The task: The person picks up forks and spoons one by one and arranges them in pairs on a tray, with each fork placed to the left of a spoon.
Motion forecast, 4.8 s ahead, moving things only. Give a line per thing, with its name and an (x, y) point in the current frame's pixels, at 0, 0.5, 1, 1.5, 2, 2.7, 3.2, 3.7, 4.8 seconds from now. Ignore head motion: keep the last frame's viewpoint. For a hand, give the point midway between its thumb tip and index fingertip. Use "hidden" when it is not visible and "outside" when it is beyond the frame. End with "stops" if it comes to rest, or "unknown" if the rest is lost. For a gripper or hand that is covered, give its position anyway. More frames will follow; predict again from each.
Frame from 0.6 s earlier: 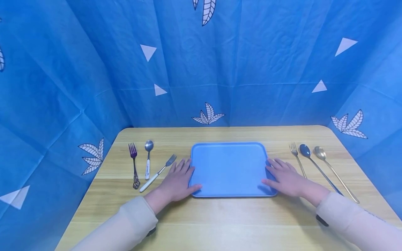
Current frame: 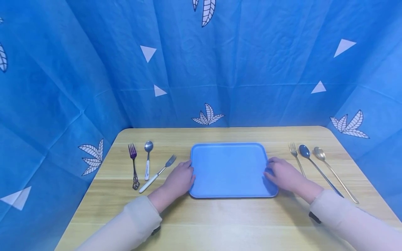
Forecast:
white-handled fork: (158, 174) (158, 174) (158, 174) (158, 174) (158, 174) (158, 174) (159, 173) (161, 174) (172, 173)
left hand: (191, 173) (188, 169) (188, 169) (189, 170) (183, 166) (162, 168) (158, 171) (159, 173) (172, 173)

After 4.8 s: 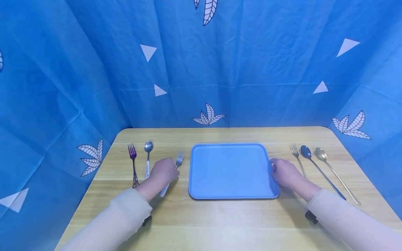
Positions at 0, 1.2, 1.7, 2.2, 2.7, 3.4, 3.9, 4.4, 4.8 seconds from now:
white-handled fork: (172, 174) (191, 169) (194, 168) (196, 169) stops
left hand: (172, 174) (189, 168) (193, 164) stops

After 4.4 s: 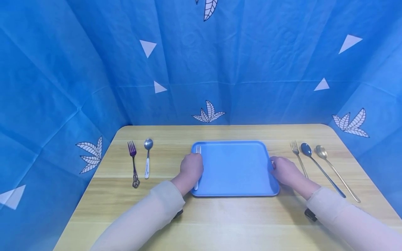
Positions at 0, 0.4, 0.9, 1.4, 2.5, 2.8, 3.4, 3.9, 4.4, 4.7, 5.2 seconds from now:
left hand: (195, 164) (196, 164) (193, 164) (186, 163) (159, 157) (153, 155) (148, 149) (147, 153) (147, 157) (146, 159) (148, 161)

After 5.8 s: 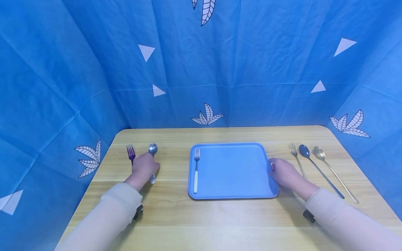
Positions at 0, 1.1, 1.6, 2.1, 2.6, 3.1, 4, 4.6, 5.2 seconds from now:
white-handled spoon: (153, 163) (161, 166) (166, 166) (172, 165) (177, 164) (184, 163) (195, 164) (199, 166) (202, 167)
left hand: (151, 167) (160, 170) (165, 171) (171, 169) (176, 169) (182, 168) (195, 168) (199, 170) (202, 173)

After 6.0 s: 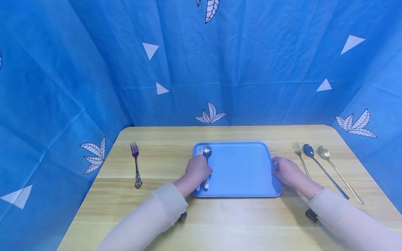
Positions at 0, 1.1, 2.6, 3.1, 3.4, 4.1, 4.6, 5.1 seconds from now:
left hand: (206, 172) (206, 172) (198, 164) (197, 166) (197, 166) (191, 163) (176, 158) (160, 156)

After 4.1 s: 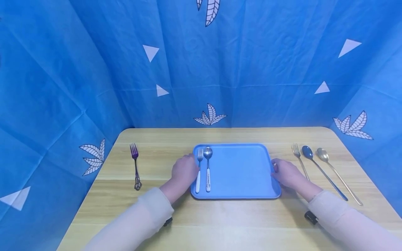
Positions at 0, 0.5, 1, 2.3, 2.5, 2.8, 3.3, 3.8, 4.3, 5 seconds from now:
ornate purple fork: (136, 167) (136, 167) (136, 167) (136, 167) (136, 166) (137, 166) (137, 166) (140, 166) (145, 168) (152, 170)
left hand: (191, 165) (176, 159) (160, 158) (136, 162) (135, 164) (133, 167) (136, 170) (137, 169) (143, 171) (150, 172)

